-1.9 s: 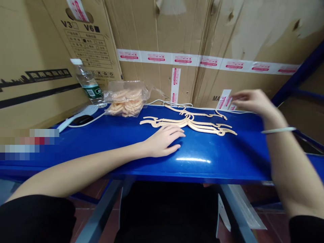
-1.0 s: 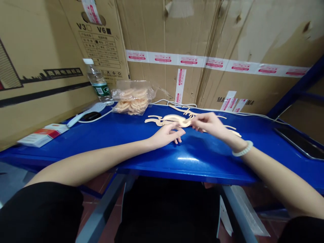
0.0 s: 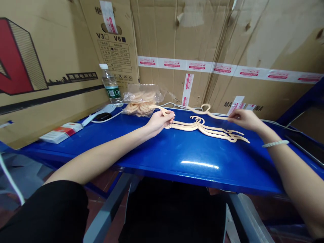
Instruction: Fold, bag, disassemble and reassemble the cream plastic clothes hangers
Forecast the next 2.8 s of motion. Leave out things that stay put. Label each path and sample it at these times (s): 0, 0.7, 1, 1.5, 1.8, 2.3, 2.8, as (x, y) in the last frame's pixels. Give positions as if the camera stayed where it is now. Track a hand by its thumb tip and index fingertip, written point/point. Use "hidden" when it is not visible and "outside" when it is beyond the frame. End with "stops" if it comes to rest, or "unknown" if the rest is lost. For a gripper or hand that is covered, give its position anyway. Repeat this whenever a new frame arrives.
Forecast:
cream folding plastic hanger: (206, 112) (206, 112) (207, 113) (206, 114) (204, 116) (202, 108) (198, 124)
left hand: (174, 115)/(173, 114) (175, 116)/(170, 116) (174, 117)/(169, 116) (174, 117)/(170, 116) (172, 119)/(169, 117) (171, 115)/(167, 113) (185, 139)/(189, 140)
right hand: (228, 119)/(230, 119) (222, 124)/(228, 122) (223, 125)/(228, 123) (221, 125)/(228, 123) (219, 126)/(226, 124) (218, 124)/(223, 121) (221, 136)/(219, 133)

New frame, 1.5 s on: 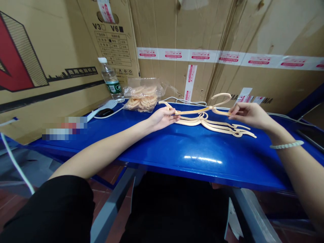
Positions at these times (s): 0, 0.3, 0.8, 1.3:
cream folding plastic hanger: (211, 108) (209, 109) (206, 101) (201, 118)
left hand: (177, 112)/(172, 110) (175, 113)/(171, 112) (174, 109)/(169, 108) (188, 134)/(193, 135)
right hand: (227, 119)/(234, 117) (224, 121)/(231, 119) (224, 119)/(229, 115) (226, 131)/(224, 128)

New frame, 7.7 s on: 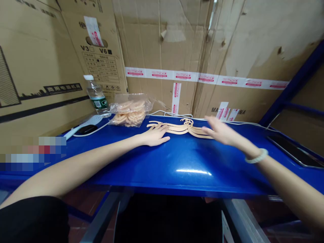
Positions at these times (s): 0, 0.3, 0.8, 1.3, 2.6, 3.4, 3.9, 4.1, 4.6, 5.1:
cream folding plastic hanger: (188, 130) (188, 130) (188, 130) (186, 126) (183, 125) (182, 124) (185, 145) (179, 141) stops
left hand: (169, 138)/(169, 128) (171, 135)/(169, 124) (170, 137)/(173, 128) (166, 133)/(168, 131) (165, 133)/(168, 130) (166, 131)/(168, 127) (176, 138)/(174, 126) (177, 138)/(171, 124) (177, 140)/(175, 133) (174, 142)/(178, 131)
right hand: (199, 132)/(200, 123) (194, 132)/(195, 125) (204, 132)/(201, 125) (206, 133)/(206, 134) (206, 134)/(204, 133) (203, 131)/(202, 123) (198, 134)/(203, 129) (189, 146)/(186, 142) (190, 152)/(182, 138) (189, 154)/(180, 142)

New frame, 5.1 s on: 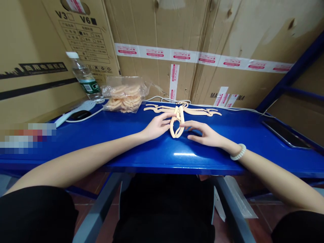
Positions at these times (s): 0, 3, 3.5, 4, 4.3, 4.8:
cream folding plastic hanger: (184, 110) (184, 110) (184, 110) (184, 110) (188, 111) (193, 102)
right hand: (187, 137)/(179, 126) (187, 135)/(180, 127) (188, 135)/(180, 127) (204, 119)/(200, 114) (204, 118)/(203, 117) (208, 117)/(212, 116)

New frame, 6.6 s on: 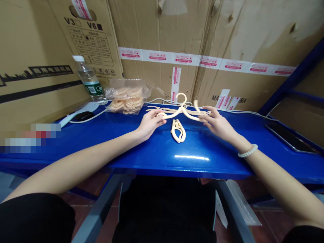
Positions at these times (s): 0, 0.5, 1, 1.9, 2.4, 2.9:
cream folding plastic hanger: (181, 110) (183, 118) (182, 134) (182, 126) (183, 131) (190, 128)
left hand: (164, 115)/(164, 112) (166, 115)/(163, 112) (176, 121)/(173, 119) (179, 135)/(182, 123) (177, 139)/(181, 128) (178, 141)/(182, 134)
right hand: (205, 122)/(199, 118) (204, 119)/(200, 116) (194, 127)/(199, 120) (190, 137)/(183, 126) (192, 138)/(183, 132) (193, 133)/(189, 127)

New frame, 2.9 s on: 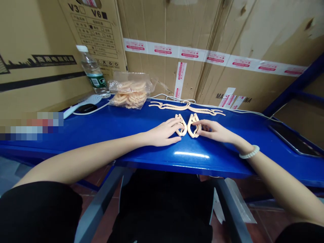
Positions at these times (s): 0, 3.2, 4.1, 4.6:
cream folding plastic hanger: (181, 126) (169, 119) stops
cream folding plastic hanger: (193, 126) (182, 121) stops
cream folding plastic hanger: (187, 107) (187, 107) (190, 109) (196, 106)
left hand: (180, 138)/(184, 131) (177, 137)/(184, 129) (166, 112)/(167, 110) (165, 112)/(165, 109)

